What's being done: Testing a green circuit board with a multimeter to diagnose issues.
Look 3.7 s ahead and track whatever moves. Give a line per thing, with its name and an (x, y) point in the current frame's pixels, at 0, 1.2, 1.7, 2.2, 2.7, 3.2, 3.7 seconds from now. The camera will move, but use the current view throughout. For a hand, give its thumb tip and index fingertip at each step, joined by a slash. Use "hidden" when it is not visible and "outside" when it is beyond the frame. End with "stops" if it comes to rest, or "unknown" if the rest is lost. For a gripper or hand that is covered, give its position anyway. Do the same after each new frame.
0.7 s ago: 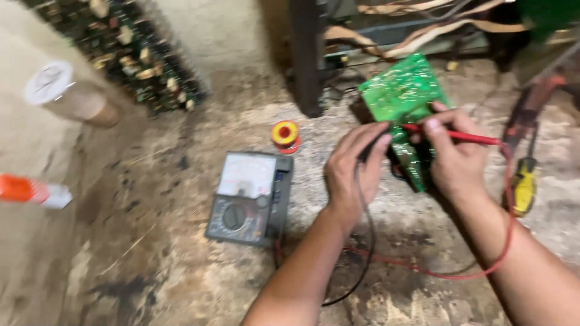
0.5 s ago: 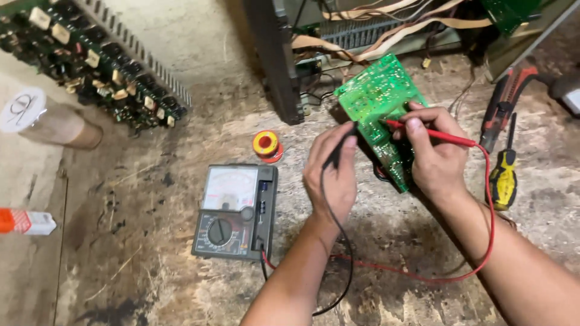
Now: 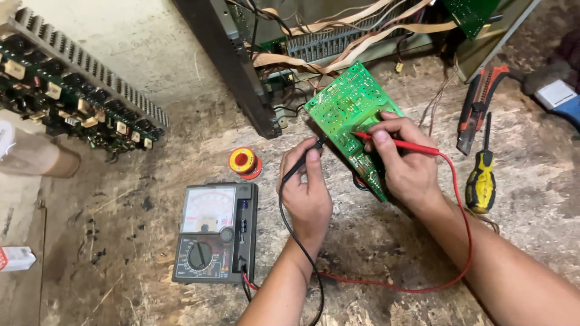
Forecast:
green circuit board with capacitors: (357, 125) (356, 124) (362, 120) (359, 117) (406, 116) (407, 117) (401, 134)
red multimeter probe: (401, 144) (398, 138) (366, 142) (389, 130) hidden hidden hidden
left hand: (310, 153)/(314, 142) (305, 154)/(311, 141) (303, 154)/(311, 141) (293, 154)/(297, 142) (278, 153)/(285, 143) stops
right hand: (379, 128)/(370, 132) (374, 130)/(366, 118) (337, 164)/(344, 133) (350, 160)/(359, 120) (413, 133)/(411, 106) (450, 104)/(416, 120) (433, 105)/(384, 119)

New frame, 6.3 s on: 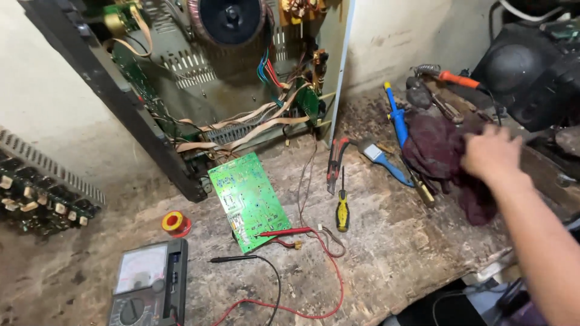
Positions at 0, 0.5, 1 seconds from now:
blue desoldering pump with yellow tip: (398, 120) (414, 108) (343, 203)
right hand: (465, 152)/(466, 132) (411, 111)/(411, 120) (356, 253)/(359, 225)

